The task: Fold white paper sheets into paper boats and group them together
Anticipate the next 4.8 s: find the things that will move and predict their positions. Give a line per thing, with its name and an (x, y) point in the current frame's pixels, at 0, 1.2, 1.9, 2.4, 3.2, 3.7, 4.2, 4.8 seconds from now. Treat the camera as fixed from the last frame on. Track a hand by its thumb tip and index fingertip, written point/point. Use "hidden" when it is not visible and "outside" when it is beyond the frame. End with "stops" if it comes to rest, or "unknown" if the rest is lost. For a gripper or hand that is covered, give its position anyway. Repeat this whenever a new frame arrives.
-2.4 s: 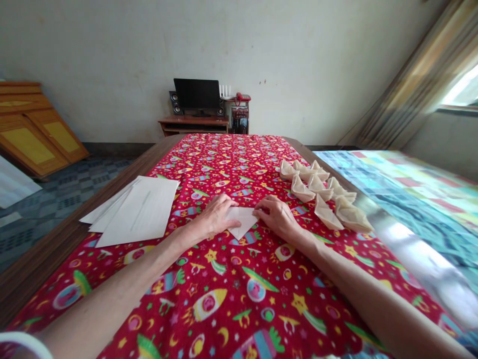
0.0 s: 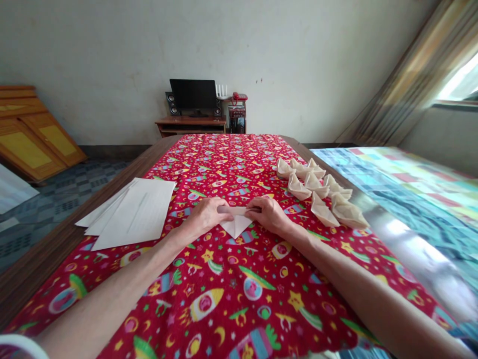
white folded paper boat: (236, 220) (233, 217) (235, 219) (235, 220) (238, 205) (237, 217) stops
left hand: (231, 216)/(228, 212) (245, 247)/(248, 224) (220, 244)/(224, 222) (223, 217)/(222, 208) (223, 204)/(226, 205) (225, 226)/(227, 228) (222, 215)/(216, 226) (223, 217)/(232, 210)
right hand: (247, 213)/(246, 213) (253, 225)/(250, 225) (253, 237)/(247, 223) (248, 218)/(253, 216) (254, 204)/(253, 208) (256, 220)/(253, 224) (257, 215)/(260, 220) (257, 218)/(262, 221)

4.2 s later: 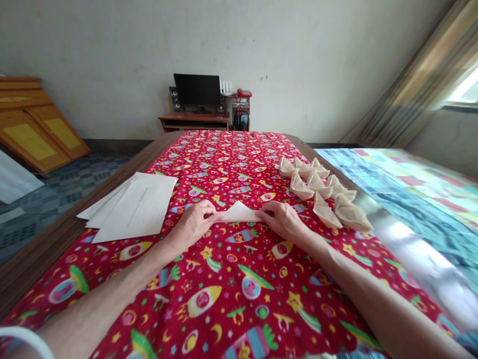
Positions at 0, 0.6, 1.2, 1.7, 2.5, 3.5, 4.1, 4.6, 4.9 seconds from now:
white folded paper boat: (239, 213) (238, 213) (238, 211) (238, 213) (239, 211) (230, 207) (230, 208) (240, 214) (237, 221)
left hand: (223, 212)/(216, 223) (224, 214)/(233, 208) (229, 230)/(250, 221) (204, 233)/(226, 222) (234, 218)/(240, 210) (242, 210)/(242, 197) (235, 210)/(241, 214) (230, 212)/(238, 193) (226, 215)/(237, 212)
right hand: (258, 213)/(261, 218) (257, 216)/(263, 219) (249, 228)/(239, 221) (265, 231)/(252, 223) (245, 218)/(248, 220) (241, 216)/(243, 219) (242, 214)/(244, 221) (253, 210)/(249, 206) (250, 217)/(244, 215)

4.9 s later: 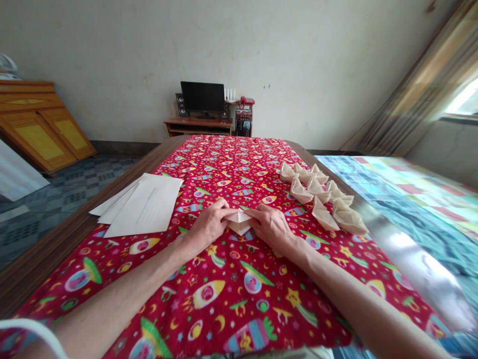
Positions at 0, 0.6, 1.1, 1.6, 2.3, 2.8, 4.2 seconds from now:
left hand: (229, 216)/(240, 213) (231, 221)/(238, 218) (235, 228)/(242, 231) (235, 227)/(236, 230) (231, 220)/(226, 224) (235, 221)/(237, 220) (219, 230)/(240, 224)
right hand: (252, 218)/(246, 216) (252, 219)/(247, 221) (255, 221)/(254, 223) (255, 227)/(251, 230) (255, 220)/(258, 221) (255, 221)/(259, 222) (260, 228)/(259, 231)

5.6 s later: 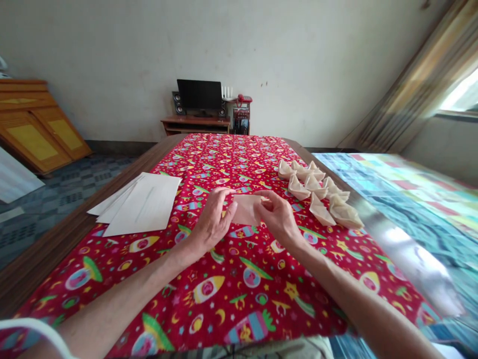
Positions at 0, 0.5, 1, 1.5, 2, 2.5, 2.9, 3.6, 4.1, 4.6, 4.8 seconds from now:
left hand: (236, 204)/(237, 195) (230, 215)/(238, 201) (237, 222)/(240, 224) (236, 223)/(239, 217) (238, 229)/(239, 228) (231, 217)/(232, 220) (229, 213)/(226, 219) (235, 223)/(250, 213) (223, 229)/(244, 215) (219, 229)/(241, 215) (214, 230)/(236, 218)
right hand: (255, 205)/(253, 199) (252, 216)/(257, 223) (252, 222)/(243, 225) (253, 224)/(244, 223) (254, 224)/(247, 220) (250, 213)/(249, 217) (250, 211)/(252, 213) (249, 211)/(253, 214) (249, 211)/(253, 213) (246, 224)/(237, 220) (254, 223)/(245, 222)

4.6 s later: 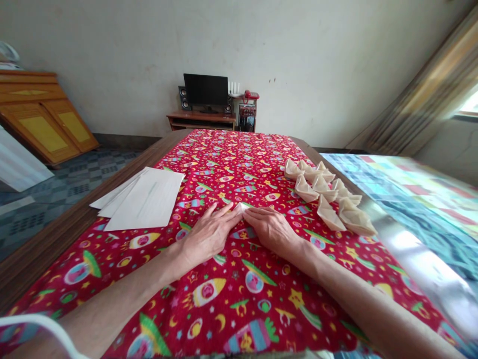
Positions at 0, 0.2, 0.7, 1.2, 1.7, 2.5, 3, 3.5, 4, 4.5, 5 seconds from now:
white folded paper boat: (243, 209) (242, 211) (239, 212) (240, 208) (240, 206) (243, 217) (247, 221) stops
left hand: (221, 229)/(245, 215) (217, 229)/(239, 218) (221, 217)/(235, 209) (234, 214)/(243, 207) (240, 211)/(242, 191) (234, 213)/(244, 196) (240, 223)/(244, 225) (238, 223)/(239, 226) (243, 221)/(238, 226) (242, 221)/(236, 226) (240, 221)/(234, 220)
right hand: (249, 225)/(241, 220) (258, 224)/(249, 223) (251, 217)/(251, 219) (249, 215)/(251, 217) (248, 211)/(248, 215) (250, 216)/(248, 218) (257, 224)/(252, 219) (257, 225)/(254, 226) (254, 223)/(256, 224) stops

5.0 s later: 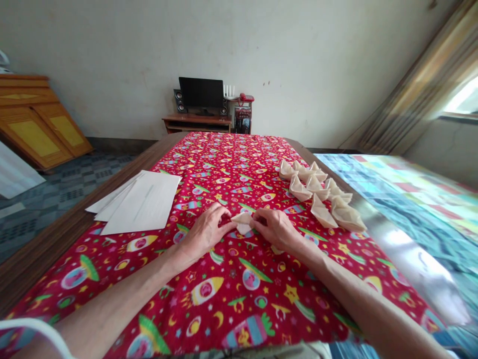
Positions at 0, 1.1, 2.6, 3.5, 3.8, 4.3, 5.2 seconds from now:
white folded paper boat: (243, 222) (240, 210) (238, 214) (239, 213) (242, 216) (241, 215) (242, 210)
left hand: (237, 220)/(231, 220) (235, 216)/(234, 215) (231, 212)/(227, 216) (237, 206)/(233, 210) (240, 209)/(239, 210) (239, 205)/(238, 207) (222, 207)/(221, 209)
right hand: (254, 222)/(256, 225) (248, 216)/(247, 219) (244, 212)/(249, 212) (248, 216)/(249, 218) (246, 210)/(247, 210) (247, 208)/(247, 215) (262, 205)/(260, 208)

